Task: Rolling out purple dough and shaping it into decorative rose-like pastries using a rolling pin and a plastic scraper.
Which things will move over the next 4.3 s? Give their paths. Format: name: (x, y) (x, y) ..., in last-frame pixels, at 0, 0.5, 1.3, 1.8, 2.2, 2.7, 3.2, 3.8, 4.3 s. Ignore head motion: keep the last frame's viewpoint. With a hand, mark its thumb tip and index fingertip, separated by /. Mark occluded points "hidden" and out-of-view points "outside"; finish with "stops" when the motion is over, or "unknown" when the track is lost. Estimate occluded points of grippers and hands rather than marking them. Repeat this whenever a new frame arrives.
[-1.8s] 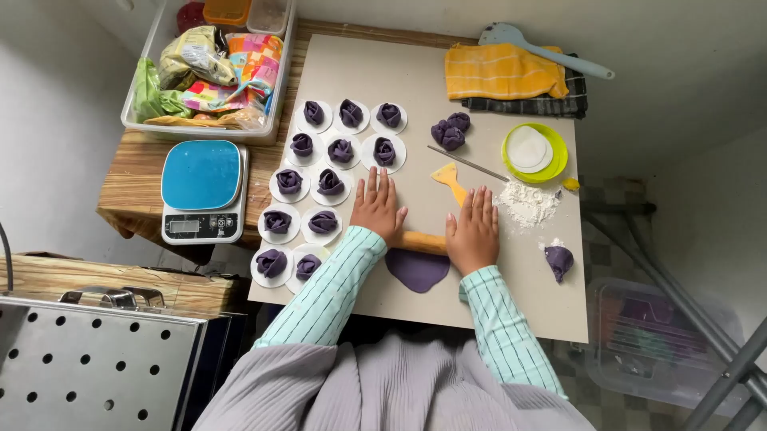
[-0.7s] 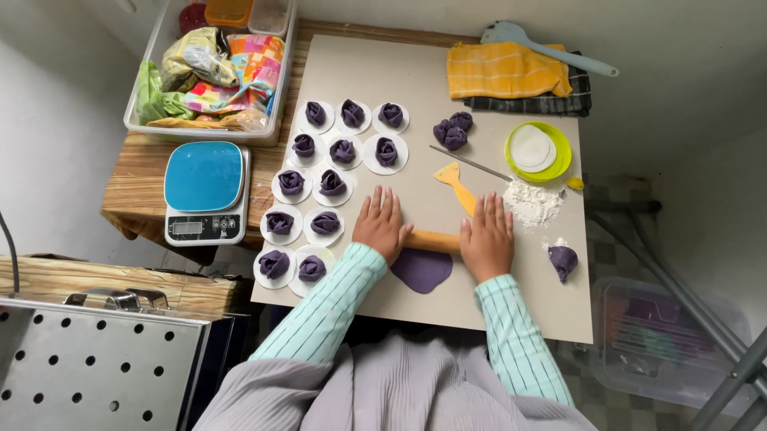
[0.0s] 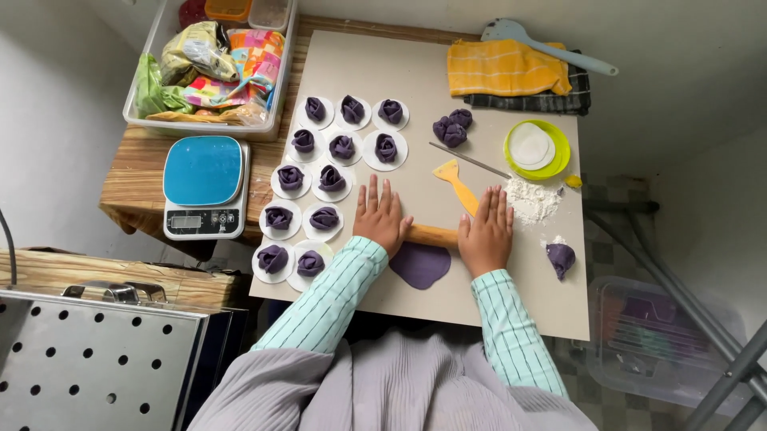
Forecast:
wooden rolling pin: (431, 236) (427, 257) (427, 260) (426, 274) (425, 255) (427, 264) (427, 257) (427, 243) (425, 260)
left hand: (415, 218)/(396, 194) (402, 263)/(390, 233) (408, 239)/(396, 215) (405, 267)/(395, 232) (410, 232)/(394, 204) (406, 247)/(394, 214) (408, 237)/(393, 207) (408, 206)/(392, 179) (404, 248)/(396, 213)
right hand: (465, 217)/(488, 191) (462, 261)/(474, 236) (459, 242)/(471, 218) (459, 269)/(471, 245) (456, 235)/(476, 210) (462, 251)/(478, 226) (460, 241)/(478, 215) (462, 216)/(482, 190) (452, 252)/(468, 225)

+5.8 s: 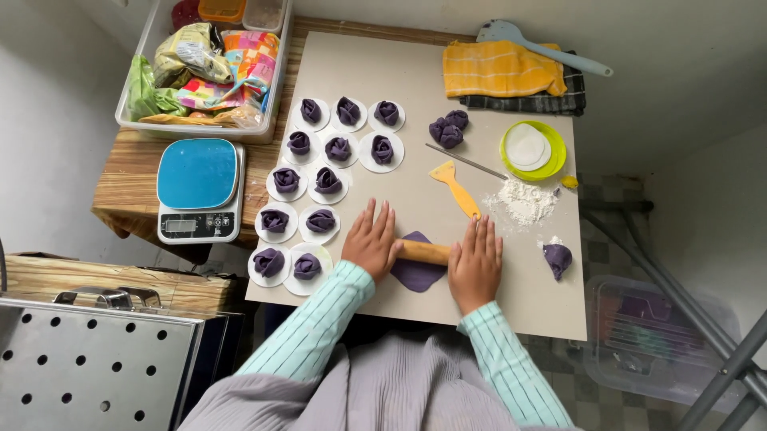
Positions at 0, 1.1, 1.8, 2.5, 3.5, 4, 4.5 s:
wooden rolling pin: (424, 253) (423, 233) (427, 258) (424, 262) (418, 279) (418, 252) (418, 279)
left hand: (404, 244)/(393, 211) (405, 204)/(391, 177) (399, 246)/(389, 213) (403, 248)/(393, 217) (393, 285)/(385, 246) (401, 228)/(388, 203) (395, 290)/(387, 251)
right hand: (455, 245)/(474, 219) (454, 210)/(475, 185) (463, 252)/(480, 226) (450, 246)/(465, 220) (448, 284)/(461, 256) (448, 231)/(465, 207) (441, 289)/(456, 259)

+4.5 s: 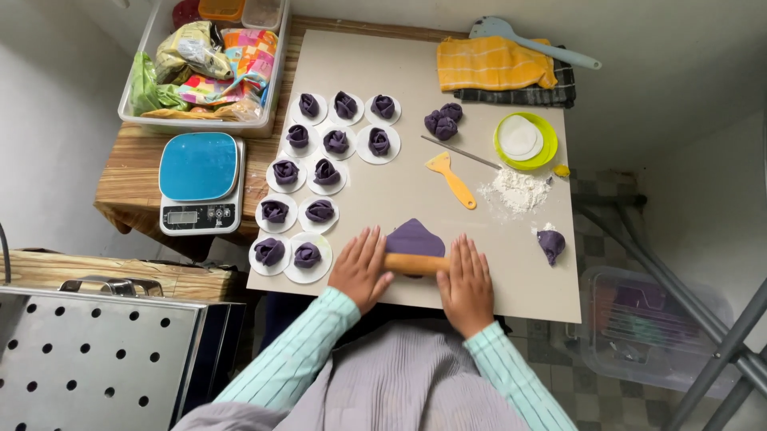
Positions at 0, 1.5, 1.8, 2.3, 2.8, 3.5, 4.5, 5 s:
wooden rolling pin: (416, 265) (415, 278) (419, 260) (415, 269) (417, 252) (416, 239) (417, 230) (415, 250)
left hand: (393, 276)/(385, 237) (390, 300)/(379, 256) (399, 260)/(383, 226) (390, 279)/(380, 243) (396, 245)/(382, 214) (401, 215)/(385, 191) (401, 199)/(384, 175) (395, 235)/(381, 207)
right hand: (438, 273)/(453, 244) (426, 320)/(443, 274) (430, 277)/(448, 240) (429, 293)/(447, 254) (437, 253)/(449, 226) (442, 220)/(458, 199) (448, 208)/(465, 185) (441, 249)/(457, 225)

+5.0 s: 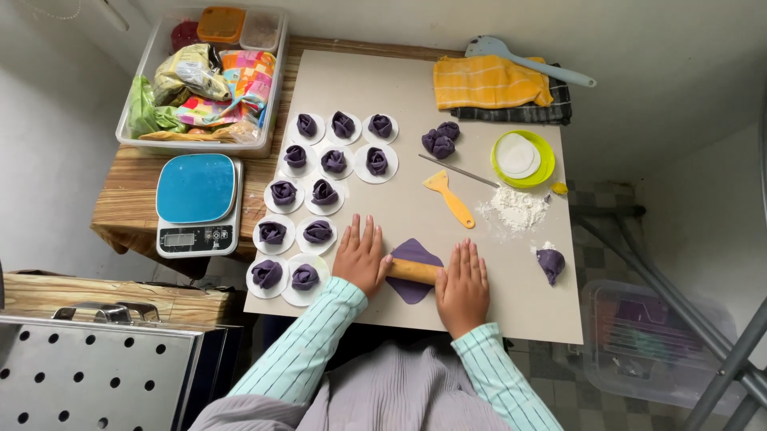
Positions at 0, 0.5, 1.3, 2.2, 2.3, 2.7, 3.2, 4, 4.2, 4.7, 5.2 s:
wooden rolling pin: (413, 272) (418, 254) (413, 275) (425, 269) (422, 273) (434, 260) (429, 265) (435, 253) (434, 257) (426, 268) (437, 250)
left hand: (393, 257)/(379, 228) (401, 221)/(390, 196) (392, 264)/(365, 235) (419, 242)/(407, 213) (412, 248)/(400, 216) (436, 224)/(423, 197) (426, 237)/(413, 210) (433, 218)/(419, 195) (429, 224)/(416, 202) (414, 248)/(403, 220) (432, 213)/(420, 191)
right hand: (440, 271)/(456, 247) (452, 240)/(468, 220) (440, 299)/(449, 278) (442, 283)/(463, 259) (430, 290)/(455, 263) (466, 259)/(487, 239) (452, 272)/(474, 249) (468, 248)/(486, 233) (465, 254)/(484, 237) (450, 278)/(472, 257) (477, 240)/(495, 224)

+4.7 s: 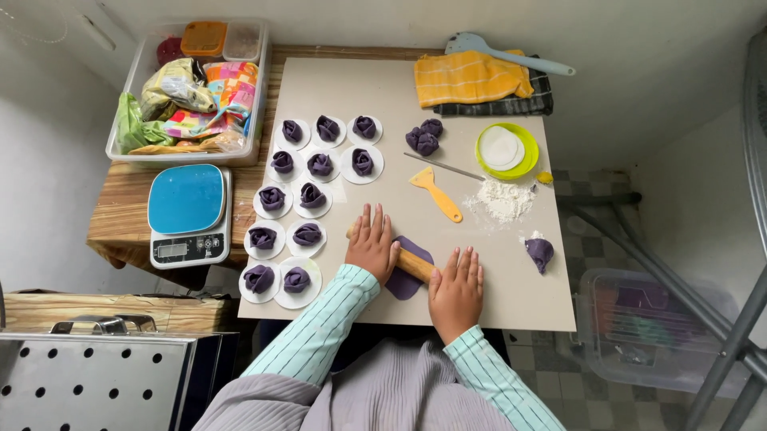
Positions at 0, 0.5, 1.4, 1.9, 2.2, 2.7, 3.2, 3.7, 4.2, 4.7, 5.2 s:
wooden rolling pin: (412, 263) (424, 245) (413, 259) (421, 246) (421, 246) (413, 263) (402, 273) (395, 257) (387, 247) (402, 264) (386, 248)
left hand: (400, 244)/(388, 217) (417, 209)/(405, 188) (400, 238)/(390, 216) (410, 215)/(406, 194) (410, 215)/(406, 191) (396, 253)/(380, 225) (388, 299)/(371, 269) (375, 256)/(359, 231) (362, 237)/(345, 214) (391, 281)/(368, 253) (364, 234)/(344, 211)
right hand: (436, 272)/(457, 250) (462, 233)/(480, 216) (439, 266)/(459, 244) (454, 235)/(469, 220) (452, 235)/(467, 216) (437, 264)/(450, 239) (436, 260)/(442, 237) (417, 223)/(421, 206) (399, 207)/(409, 182) (428, 243)/(436, 216) (405, 209)/(415, 184)

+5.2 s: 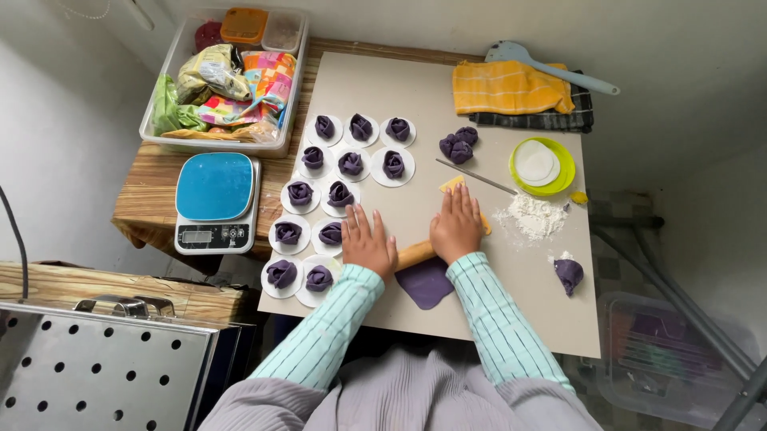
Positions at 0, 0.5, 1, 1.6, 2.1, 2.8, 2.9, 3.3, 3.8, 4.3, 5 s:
wooden rolling pin: (415, 255) (421, 260) (423, 265) (409, 251) (419, 264) (433, 288) (433, 289) (434, 272) (432, 241) (431, 249) (431, 277)
left hand: (394, 238)/(375, 213) (402, 256)/(385, 230) (409, 265)/(389, 237) (389, 236)/(370, 210) (403, 261)/(387, 230) (416, 298)/(399, 262) (416, 296)/(399, 260) (419, 264)/(401, 232) (417, 206)/(400, 176) (418, 224)/(401, 197) (413, 280)/(400, 244)
right hand: (437, 217)/(449, 192) (441, 229)/(454, 203) (449, 237)/(457, 213) (427, 209)/(437, 184) (443, 235)/(453, 212) (455, 296)/(478, 273) (455, 298)/(479, 276) (460, 266)/(478, 246) (460, 211)/(479, 186) (456, 223)/(477, 200) (457, 280)/(474, 254)

